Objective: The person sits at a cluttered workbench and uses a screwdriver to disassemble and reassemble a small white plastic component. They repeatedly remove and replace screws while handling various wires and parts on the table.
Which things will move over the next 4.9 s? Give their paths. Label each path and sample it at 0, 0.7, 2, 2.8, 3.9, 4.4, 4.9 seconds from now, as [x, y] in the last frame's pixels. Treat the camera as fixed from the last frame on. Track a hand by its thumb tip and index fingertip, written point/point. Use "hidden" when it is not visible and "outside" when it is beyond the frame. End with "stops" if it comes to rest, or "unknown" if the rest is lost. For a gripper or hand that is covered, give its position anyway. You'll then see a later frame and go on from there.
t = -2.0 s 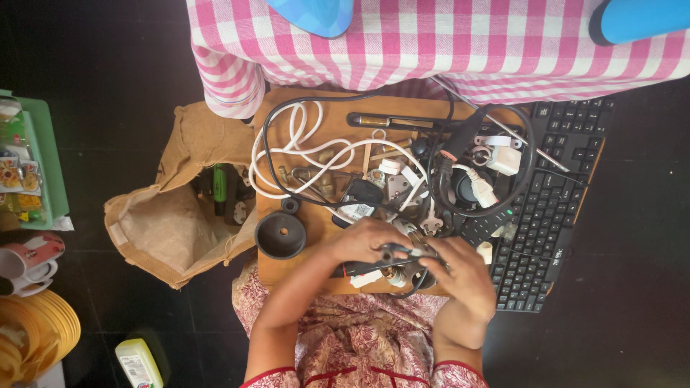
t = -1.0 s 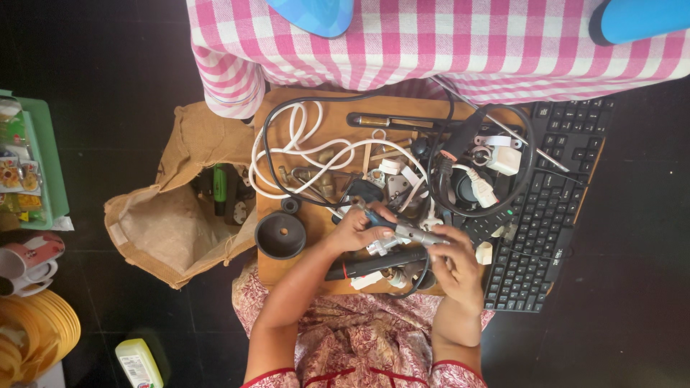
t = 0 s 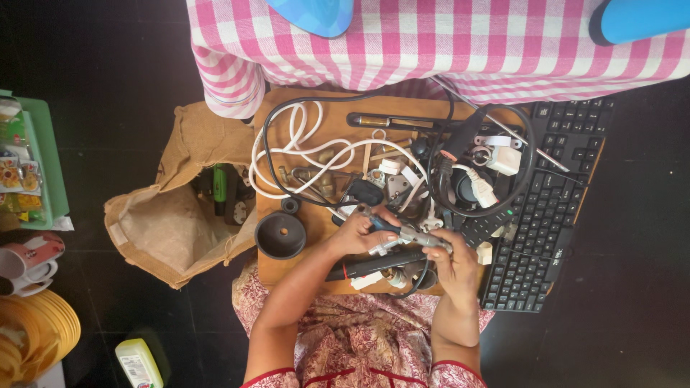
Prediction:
dark-handled tool with silver metal barrel: [406, 232] [403, 231] [407, 236] [403, 237] [399, 248] [399, 275] [400, 289]
left hand: [394, 236]/[396, 224] [394, 239]/[400, 222] [395, 240]/[397, 226] [399, 247]/[400, 233] [395, 257]/[386, 241] [405, 275]/[395, 263] [406, 285]/[392, 272]
right hand: [431, 244]/[436, 228] [424, 246]/[432, 232] [413, 252]/[430, 238] [409, 245]/[417, 229] [397, 256]/[407, 239] [397, 275]/[410, 260] [398, 283]/[406, 270]

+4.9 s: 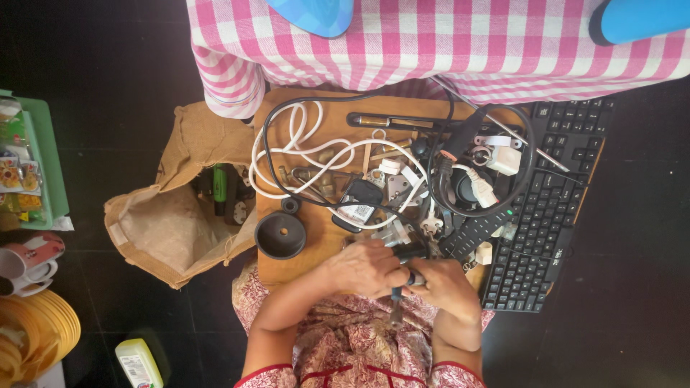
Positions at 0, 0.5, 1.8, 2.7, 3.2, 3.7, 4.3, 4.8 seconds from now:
dark-handled tool with silver metal barrel: [401, 289] [408, 252] [403, 245] [404, 245] [405, 245] [407, 246] [405, 239] [408, 248]
left hand: [408, 285]/[394, 272] [401, 258]/[393, 248] [394, 246]/[390, 244] [394, 246]/[390, 241] [395, 248]/[391, 242] [399, 252]/[397, 239] [395, 243]/[393, 236] [398, 254]/[396, 242]
right hand: [399, 283]/[407, 270] [410, 261]/[433, 235] [433, 267]/[436, 258] [432, 263]/[439, 244] [433, 263]/[439, 242] [429, 257]/[439, 239] [431, 255]/[441, 237] [433, 263]/[442, 238]

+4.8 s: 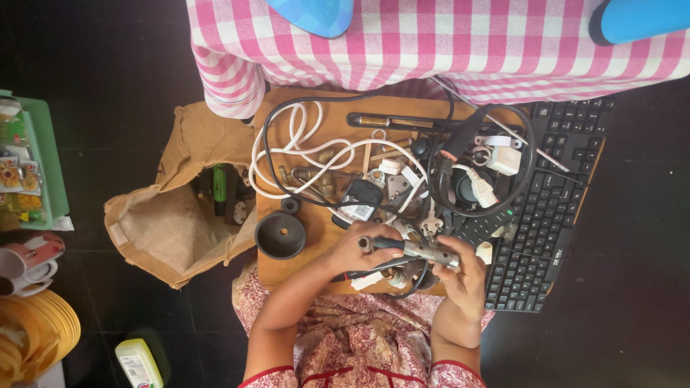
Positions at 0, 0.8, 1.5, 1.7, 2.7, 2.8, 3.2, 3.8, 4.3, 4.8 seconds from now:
right hand: [433, 263]/[442, 239] [434, 260]/[439, 242] [426, 268]/[435, 252] [428, 270]/[441, 246] [427, 265]/[432, 255] [426, 265]/[435, 250] [425, 262]/[434, 246] [424, 263]/[429, 258] [432, 262]/[438, 253] [431, 266]/[435, 251]

